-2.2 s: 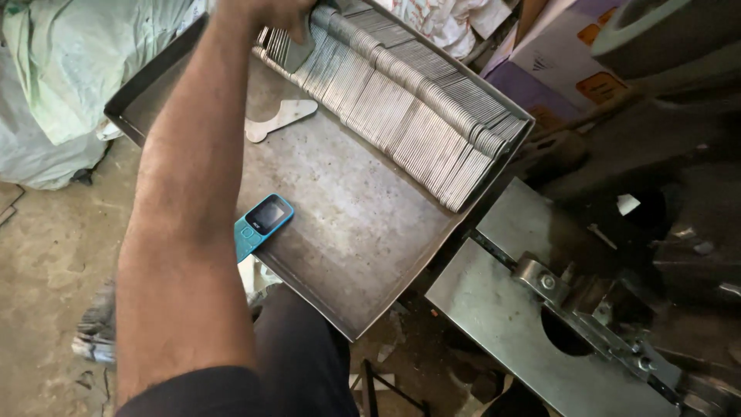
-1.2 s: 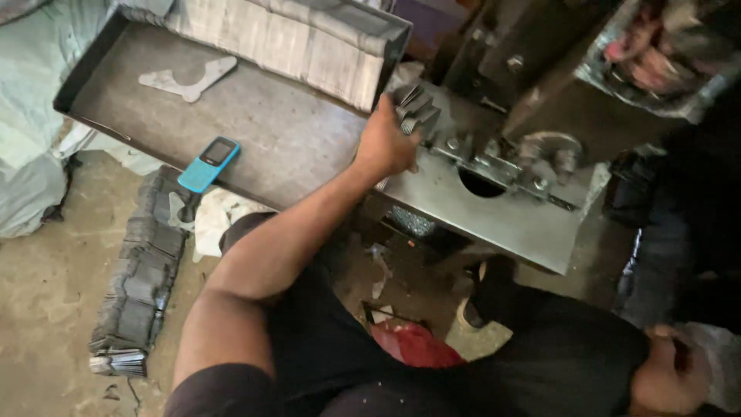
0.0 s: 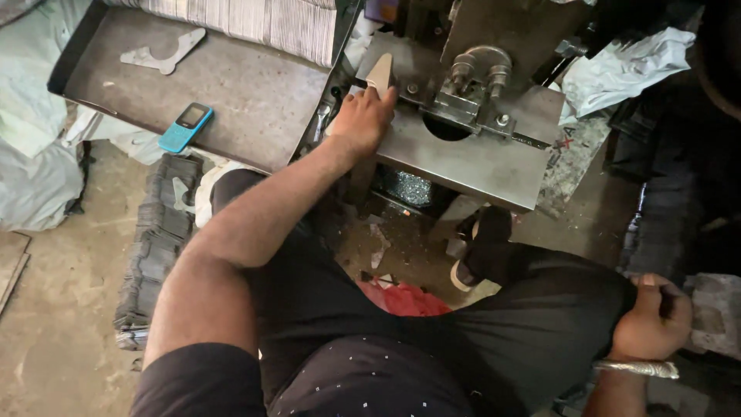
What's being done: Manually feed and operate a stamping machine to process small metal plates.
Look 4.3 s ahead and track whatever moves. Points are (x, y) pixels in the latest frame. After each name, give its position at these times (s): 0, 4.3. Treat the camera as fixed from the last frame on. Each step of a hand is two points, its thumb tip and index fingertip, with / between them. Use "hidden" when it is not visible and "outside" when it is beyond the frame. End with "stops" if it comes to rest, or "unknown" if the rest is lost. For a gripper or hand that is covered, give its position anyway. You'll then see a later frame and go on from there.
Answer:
first bunch of metal plates: (370, 93) (375, 127)
left hand: (387, 116)/(389, 91) (301, 145)/(277, 102)
right hand: (650, 286)/(649, 285) (683, 276)/(679, 273)

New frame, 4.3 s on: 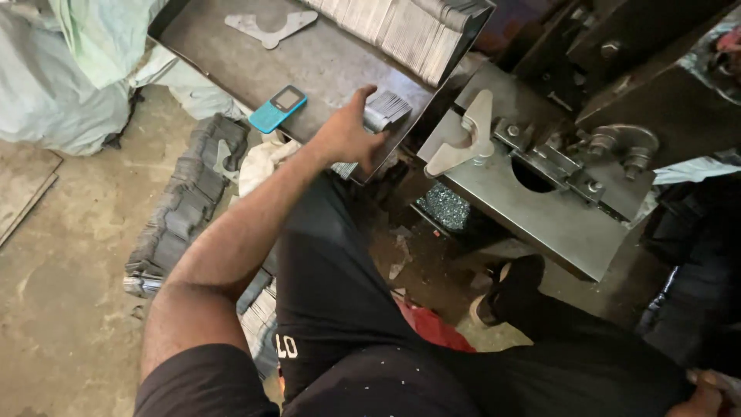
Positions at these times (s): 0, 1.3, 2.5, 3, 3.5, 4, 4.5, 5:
second bunch of metal plates: (380, 118) (484, 112) (481, 127) stops
notched metal plate: (271, 32) (271, 32) (271, 32) (273, 36) outside (548, 215) (553, 212) (554, 199)
left hand: (384, 134)/(371, 84) (494, 158)/(525, 105) (355, 61)/(355, 42) (304, 52)/(294, 23) outside (559, 218)/(551, 185) (513, 194)/(511, 177) (522, 207)/(513, 186)
right hand: (734, 373)/(728, 368) (705, 397)/(705, 394) unknown

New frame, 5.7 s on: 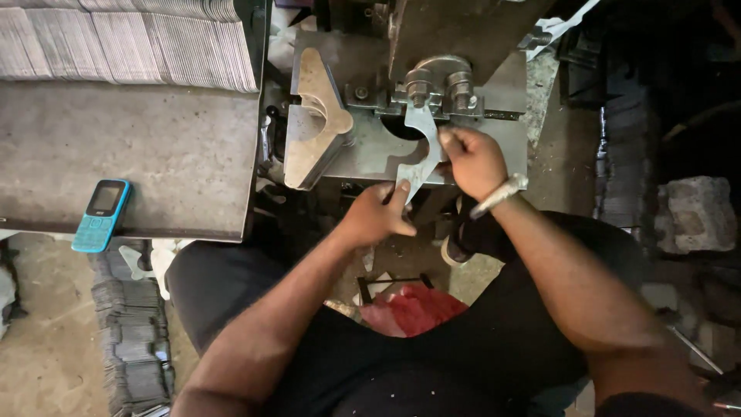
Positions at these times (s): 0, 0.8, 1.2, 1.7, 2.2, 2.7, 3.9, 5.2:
notched metal plate: (428, 151) (416, 150) (418, 154) (465, 173) (529, 119) (503, 111) (503, 111) hidden
notched metal plate: hidden (319, 108) (325, 107) (426, 143) (434, 141) (431, 138) (419, 153) (501, 124)
notched metal plate: hidden hidden hidden hidden hidden hidden (321, 105) (459, 138)
left hand: (409, 185)/(412, 203) (317, 148)/(302, 129) (322, 149)/(315, 123) (418, 188)/(425, 162) (431, 180)/(433, 152) (431, 179)/(431, 151) (325, 150)/(320, 122) (431, 179)/(433, 151)
right hand: (439, 139)/(436, 142) (428, 131)/(420, 142) (430, 131)/(424, 142) (474, 151)/(467, 150) (524, 102)/(522, 100) (498, 120)/(493, 105) (427, 131)/(421, 143) (509, 106)/(517, 91)

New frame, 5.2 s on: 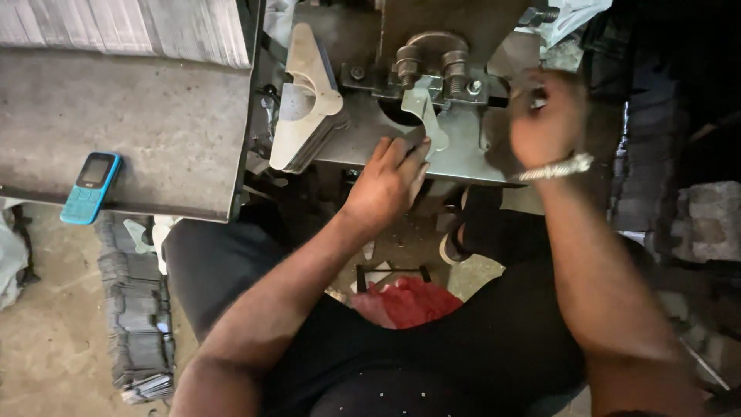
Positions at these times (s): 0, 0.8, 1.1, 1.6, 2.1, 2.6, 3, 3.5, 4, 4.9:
notched metal plate: (427, 127) (399, 155) (399, 144) (406, 147) (505, 113) (481, 100) (481, 100) (481, 100) (481, 100) hidden
notched metal plate: hidden (312, 99) (309, 94) (399, 127) (420, 122) (417, 126) (404, 149) (414, 144) (414, 133) (501, 126)
notched metal plate: hidden hidden hidden hidden hidden hidden hidden (309, 82) (305, 74) (419, 134)
left hand: (424, 171)/(428, 142) (312, 150)/(300, 112) (308, 145)/(301, 112) (379, 182)/(384, 150) (420, 162)/(420, 134) (417, 169)/(418, 142) (412, 187)/(409, 158) (308, 130)/(294, 104) (304, 123)/(299, 96) (419, 175)/(427, 150)
right hand: (513, 95)/(522, 79) (422, 127)/(416, 139) (422, 117)/(415, 130) (425, 122)/(421, 125) (525, 88)/(526, 88) (495, 100)/(500, 87) (422, 178)/(412, 155) (423, 123)/(415, 136) (421, 110)/(414, 123) (509, 118)/(508, 115)

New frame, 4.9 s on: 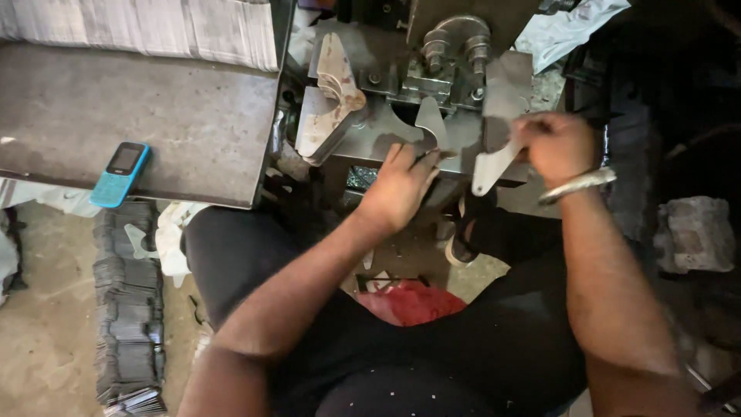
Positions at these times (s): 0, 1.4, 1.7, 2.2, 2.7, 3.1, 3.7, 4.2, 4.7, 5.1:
notched metal plate: (505, 137) (502, 118) (502, 118) (502, 118) (502, 118) hidden hidden hidden hidden hidden
notched metal plate: (434, 137) (423, 118) (416, 174) (423, 142) (424, 142) (497, 153) (502, 124) stops
rust-spotted notched metal plate: (338, 98) (338, 98) (338, 98) (333, 91) (397, 106) (435, 127) (437, 132) (420, 128) (425, 143) (424, 141)
left hand: (433, 173)/(442, 151) (422, 173)/(424, 151) (408, 177)/(400, 141) (330, 136)/(325, 111) (390, 166)/(393, 128) (427, 166)/(438, 137) (426, 175)/(435, 146) (425, 175)/(419, 154) (341, 129)/(331, 105) (323, 133)/(330, 101)
right hand: (513, 129)/(512, 127) (429, 165)/(420, 135) (429, 179)/(429, 172) (431, 122)/(424, 132) (435, 123)/(428, 128) (510, 139)/(506, 136) (523, 101)/(528, 92) (434, 170)/(423, 143) (435, 124)/(427, 135) (432, 122)/(425, 132)

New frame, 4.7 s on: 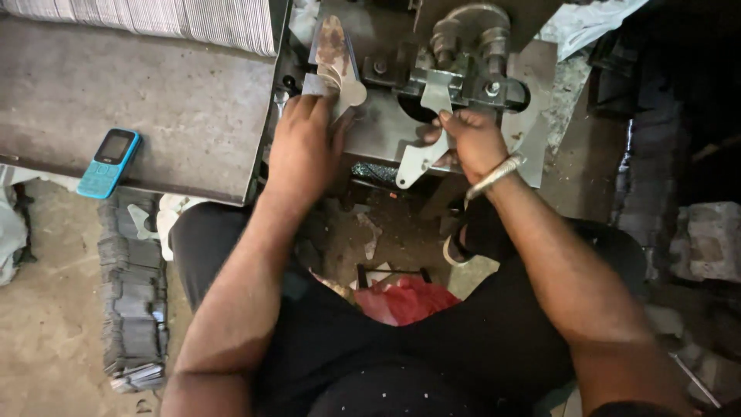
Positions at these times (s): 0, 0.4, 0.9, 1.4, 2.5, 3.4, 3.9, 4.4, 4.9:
rust-spotted notched metal plate: (433, 136) (432, 134) (425, 127) (414, 178) hidden hidden hidden hidden hidden
rusty-tipped notched metal plate: (339, 76) (339, 76) (339, 76) (339, 76) (339, 76) hidden hidden hidden (425, 160)
left hand: (342, 121)/(331, 95) (322, 126)/(330, 90) (333, 111)/(327, 93) (338, 118)/(335, 90) (327, 116)/(326, 84) (318, 118)/(320, 84) (328, 135)/(326, 105) unknown
right hand: (445, 115)/(436, 126) (442, 112)/(434, 123) (443, 116)/(438, 112) (432, 174)/(427, 170) (651, 205)/(661, 208) (481, 290)/(488, 289) (587, 223)/(583, 251) (520, 201)/(514, 222) (576, 73)/(572, 80)

